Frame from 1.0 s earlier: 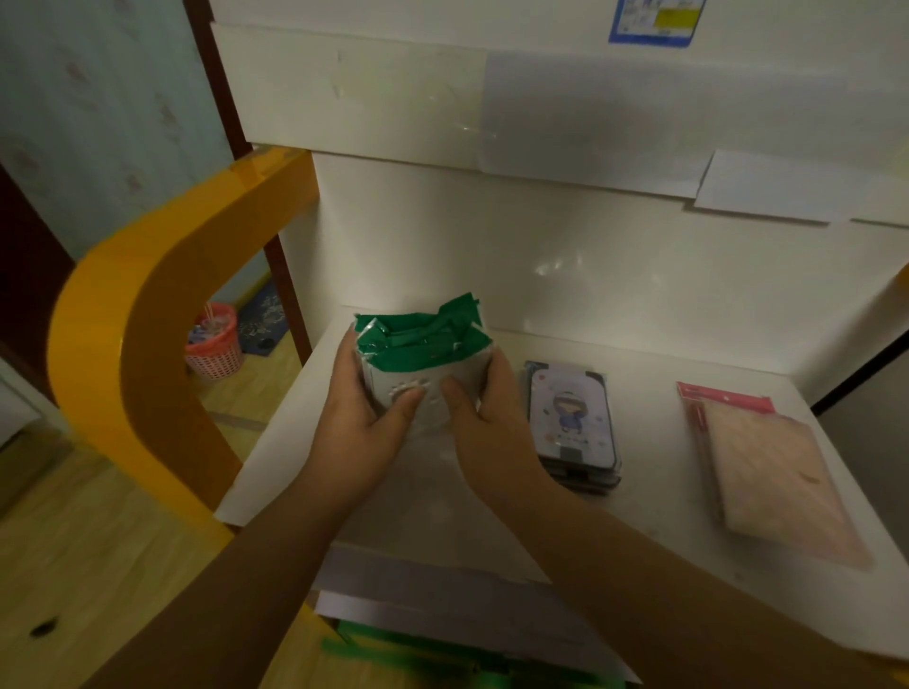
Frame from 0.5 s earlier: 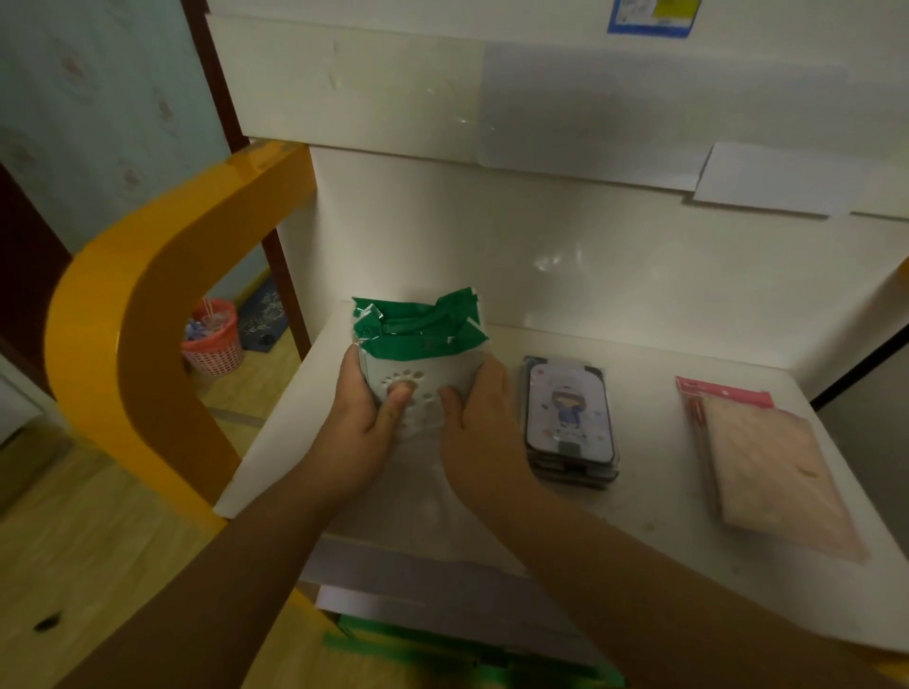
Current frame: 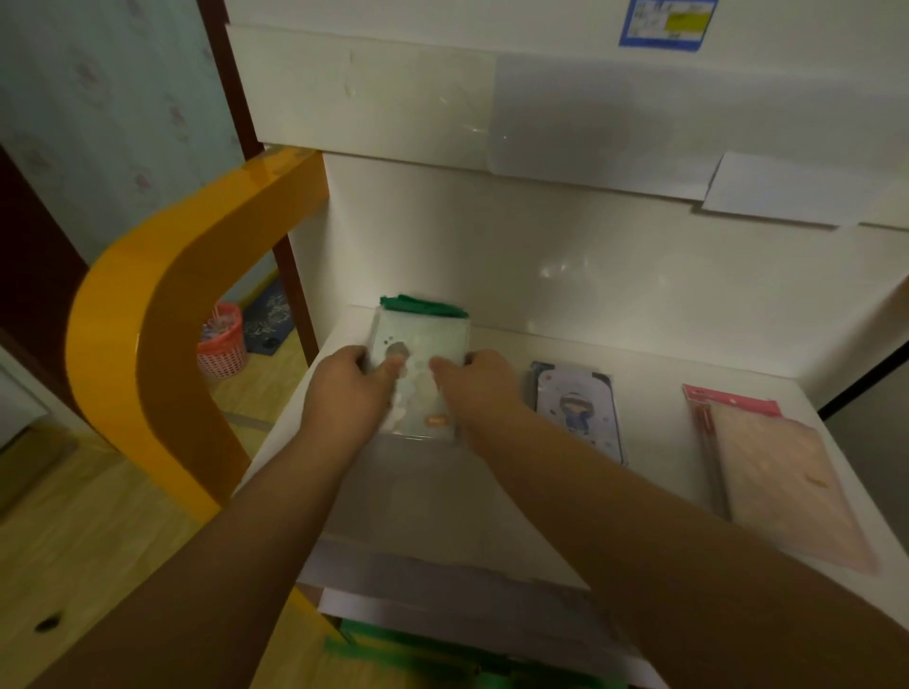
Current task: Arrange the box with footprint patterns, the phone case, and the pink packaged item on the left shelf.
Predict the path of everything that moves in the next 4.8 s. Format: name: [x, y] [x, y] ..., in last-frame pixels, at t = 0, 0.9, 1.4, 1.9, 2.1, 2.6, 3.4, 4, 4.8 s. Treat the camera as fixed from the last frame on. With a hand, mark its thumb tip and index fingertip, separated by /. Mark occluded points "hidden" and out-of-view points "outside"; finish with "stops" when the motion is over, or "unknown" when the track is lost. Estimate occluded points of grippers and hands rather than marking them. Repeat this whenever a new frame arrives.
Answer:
stack of cartoon phone cases: [577, 412] [577, 412] [581, 416] [590, 424] [596, 431] [619, 408] [610, 414] [561, 395] [537, 412]
left hand: [399, 353]/[385, 366] [441, 355]/[428, 323] [575, 428]/[567, 410] [593, 413]/[576, 420] [603, 421]/[587, 412] [612, 444]/[594, 379] [588, 450]/[572, 396] [555, 380]/[542, 395] [697, 407]/[670, 352]
right hand: [432, 360]/[439, 367] [471, 367]/[498, 330] [585, 410]/[601, 404] [599, 438]/[603, 423] [610, 427]/[623, 413] [613, 436]/[637, 396] [620, 449]/[632, 408] [587, 377]/[582, 400] [711, 396]/[717, 371]

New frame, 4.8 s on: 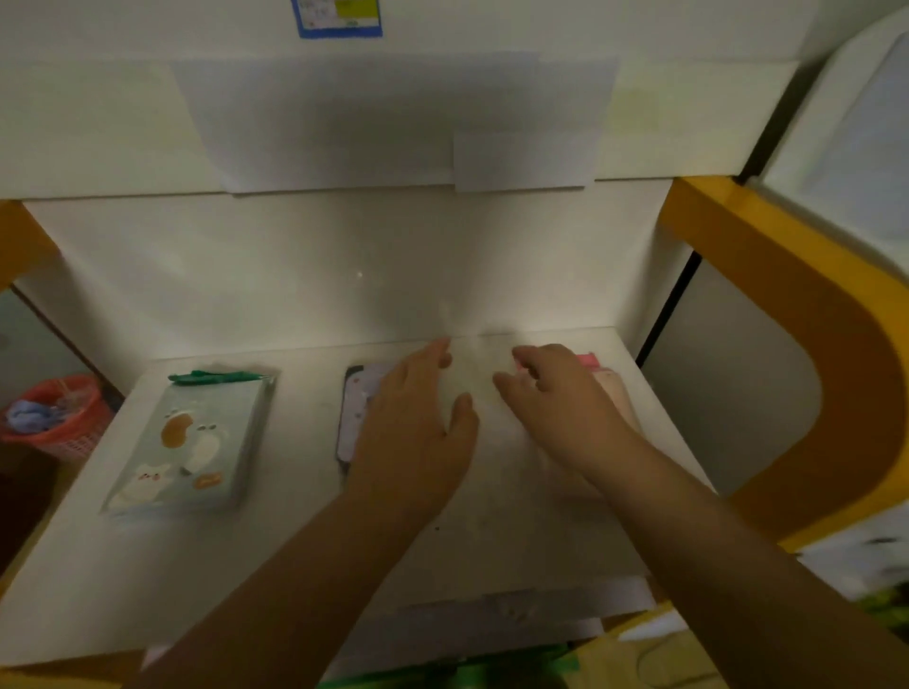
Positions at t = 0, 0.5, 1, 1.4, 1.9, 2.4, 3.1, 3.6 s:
pink quilted packaged items: [608, 398] [585, 426] [610, 384] [602, 389] [595, 379] [586, 384] [584, 399] [585, 398]
left hand: [473, 392]/[447, 341] [575, 415]/[552, 407] [587, 411]/[575, 364] [578, 429]/[553, 376] [579, 427]/[550, 372] [587, 393]/[556, 395] [579, 411]/[544, 417] [585, 410]/[545, 405]
right hand: [497, 373]/[511, 344] [606, 428]/[620, 405] [634, 398]/[636, 358] [617, 428]/[636, 390] [610, 423]/[621, 381] [606, 391]/[596, 391] [608, 394]/[605, 400] [608, 395]/[608, 395]

